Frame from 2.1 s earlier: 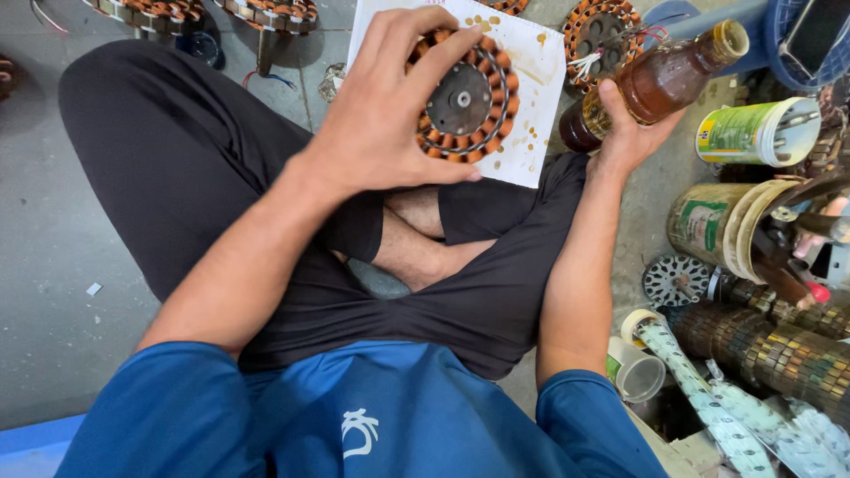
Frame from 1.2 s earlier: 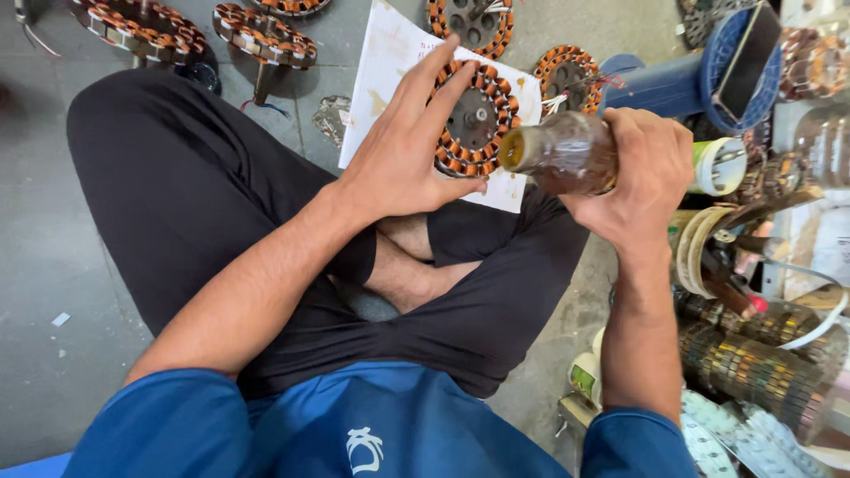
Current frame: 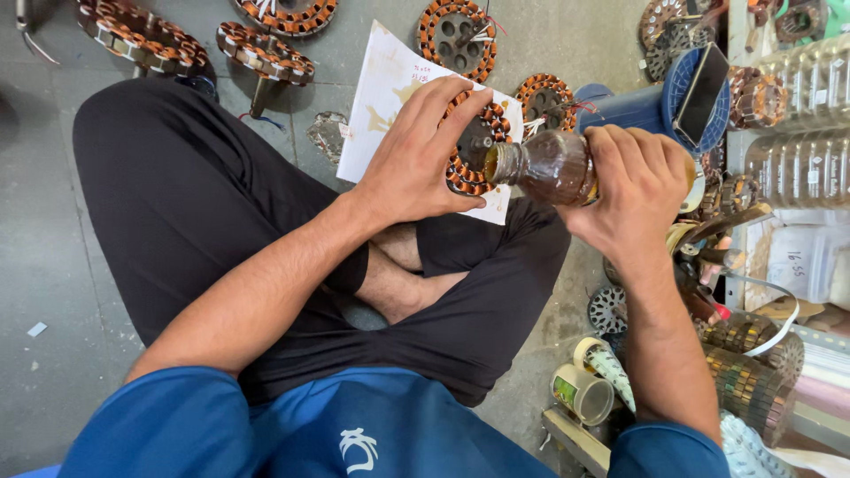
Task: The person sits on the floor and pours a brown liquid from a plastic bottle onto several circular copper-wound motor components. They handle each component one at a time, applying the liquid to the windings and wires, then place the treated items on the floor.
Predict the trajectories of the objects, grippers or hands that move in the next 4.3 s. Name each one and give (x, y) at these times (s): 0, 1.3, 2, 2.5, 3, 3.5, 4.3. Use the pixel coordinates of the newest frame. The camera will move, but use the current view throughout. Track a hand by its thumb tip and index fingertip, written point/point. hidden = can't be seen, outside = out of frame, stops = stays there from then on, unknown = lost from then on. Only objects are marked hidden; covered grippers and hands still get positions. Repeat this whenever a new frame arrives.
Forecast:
plastic bottle of brown liquid: (590, 167) (603, 144) (596, 130) (590, 120) (587, 114) (580, 129) (583, 155)
left hand: (477, 203)/(487, 91) (477, 204)/(484, 88) (480, 207)/(482, 79) (479, 208)/(478, 74) (479, 212)/(474, 74) (481, 213)/(471, 71) (483, 211)/(467, 67)
right hand: (563, 177)/(592, 139) (589, 160)/(614, 120) (589, 130)/(608, 102) (583, 131)/(604, 92) (577, 130)/(596, 84) (576, 133)/(585, 90) (566, 161)/(584, 120)

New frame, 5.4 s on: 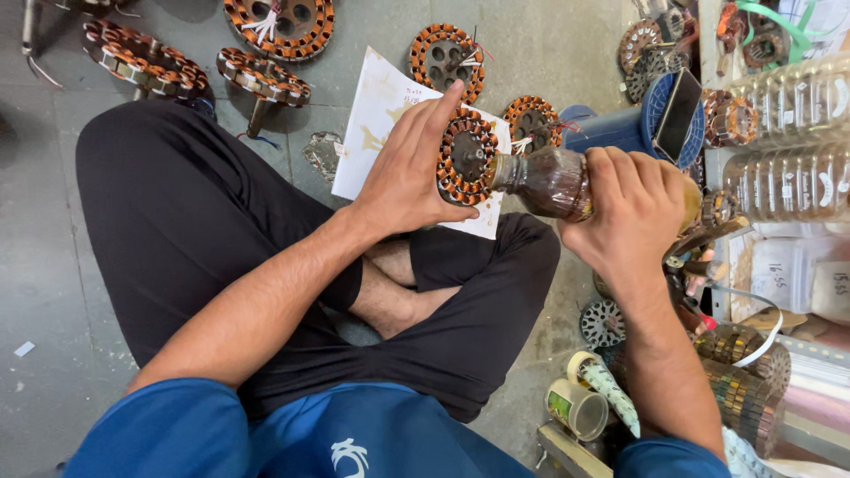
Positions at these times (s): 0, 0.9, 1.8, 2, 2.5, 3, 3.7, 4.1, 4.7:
plastic bottle of brown liquid: (590, 187) (576, 203) (601, 179) (603, 177) (597, 161) (595, 149) (585, 130) (574, 123) (569, 126)
right hand: (571, 198)/(590, 155) (564, 209)/(582, 167) (591, 187)/(611, 156) (591, 188)/(612, 155) (591, 168)/(607, 140) (589, 159)/(603, 124) (575, 142)/(592, 108) (568, 141)/(583, 100) (565, 139)/(575, 100)

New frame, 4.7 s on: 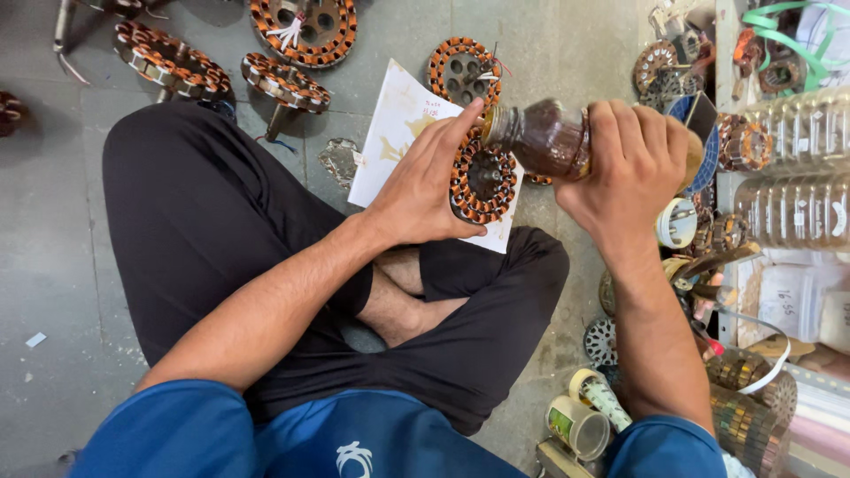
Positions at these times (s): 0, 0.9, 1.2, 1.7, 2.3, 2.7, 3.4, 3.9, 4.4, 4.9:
plastic bottle of brown liquid: (587, 142) (574, 150) (579, 155) (570, 176) (570, 197) (573, 200) (591, 214) (608, 216) (600, 188) (605, 195)
left hand: (481, 232)/(476, 99) (481, 235)/(470, 99) (481, 231)/(469, 96) (478, 233)/(467, 99) (478, 232)/(465, 99) (480, 230)/(464, 94) (483, 220)/(463, 87) (481, 224)/(469, 90) (474, 228)/(482, 99) (472, 234)/(485, 109)
right hand: (583, 155)/(595, 117) (571, 160)/(581, 124) (577, 164)/(587, 126) (561, 183)/(574, 142) (569, 206)/(576, 164) (562, 210)/(577, 171) (570, 219)/(593, 183) (588, 220)/(613, 189) (578, 210)/(624, 172) (569, 186)/(630, 188)

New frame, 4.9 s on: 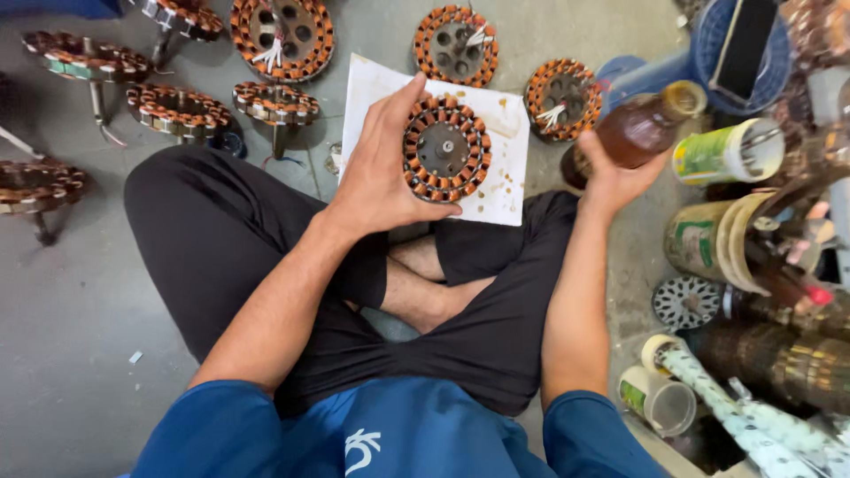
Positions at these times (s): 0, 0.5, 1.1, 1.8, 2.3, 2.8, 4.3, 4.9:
plastic bottle of brown liquid: (632, 135) (648, 173) (619, 180) stops
copper-wound motor stator: (445, 149) (456, 169) (441, 153) (4, 241) outside hidden outside outside
left hand: (453, 212)/(420, 77) (457, 223)/(431, 109) (464, 203)/(384, 75) unknown
right hand: (586, 135)/(665, 121) (621, 159)/(672, 170) (567, 200)/(648, 213) (547, 188)/(576, 168) (539, 180)/(567, 159) (555, 203)/(558, 197) (542, 165)/(557, 149) (556, 166)/(568, 153)

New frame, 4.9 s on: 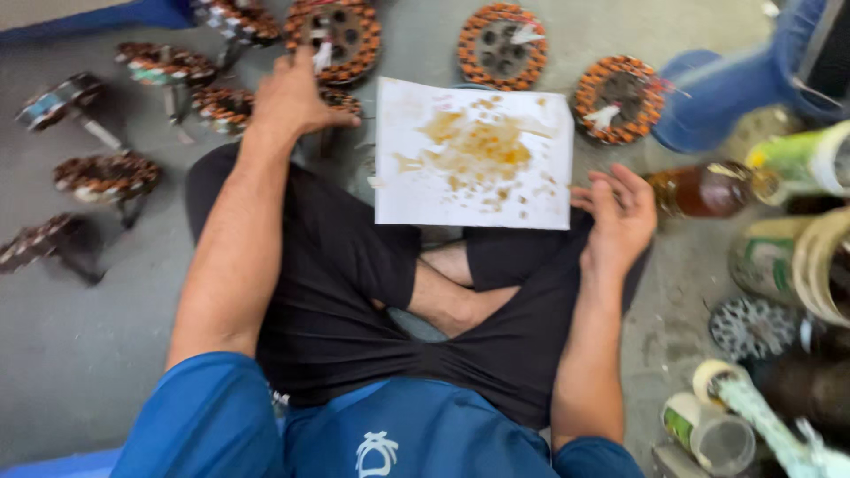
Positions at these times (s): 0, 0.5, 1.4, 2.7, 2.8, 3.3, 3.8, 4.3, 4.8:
plastic bottle of brown liquid: (701, 190) (701, 190) (701, 190) (701, 190) (701, 190) (707, 183) (593, 174) (556, 181) (553, 180)
copper-wound motor stator: (332, 105) (329, 97) (469, 161) (457, 167) (457, 165) (463, 165) (452, 171) stops
left hand: (350, 126)/(300, 46) (356, 118)/(305, 11) (420, 154)/(380, 29) (489, 169)/(472, 149) (484, 162)/(469, 146) (482, 167)/(477, 143) (471, 147)/(455, 138) (476, 154)/(458, 142) (480, 154)/(463, 139)
right hand: (600, 182)/(616, 167) (606, 177)/(625, 161) (477, 161)/(500, 158) (651, 184)/(685, 178) (709, 209)/(769, 210) (652, 179)/(710, 162) (574, 210)/(622, 153) (553, 206)/(558, 151) (548, 205)/(554, 152)

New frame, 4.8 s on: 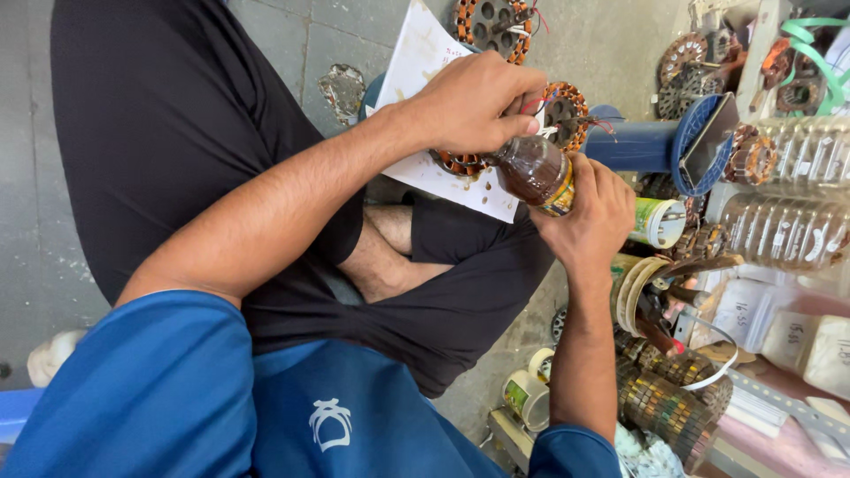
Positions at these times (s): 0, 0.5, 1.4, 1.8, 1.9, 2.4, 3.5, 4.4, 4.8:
plastic bottle of brown liquid: (546, 178) (546, 180) (552, 188) (558, 190) (556, 191) (560, 186) (564, 180) (556, 183) (556, 179)
left hand: (532, 133)/(518, 111) (531, 135)/(517, 113) (531, 137)/(518, 114) (527, 147)/(515, 118) (528, 144)/(516, 118) (527, 143)/(518, 117) (525, 137)/(524, 114) (519, 129)/(530, 119) (514, 138)/(516, 113)
right hand: (541, 199)/(577, 155) (535, 208)/(575, 158) (545, 208)/(583, 163) (550, 211)/(589, 165) (547, 209)/(587, 166) (551, 204)/(587, 164) (552, 193)/(597, 157) (552, 194)/(591, 157) (552, 189)/(591, 153)

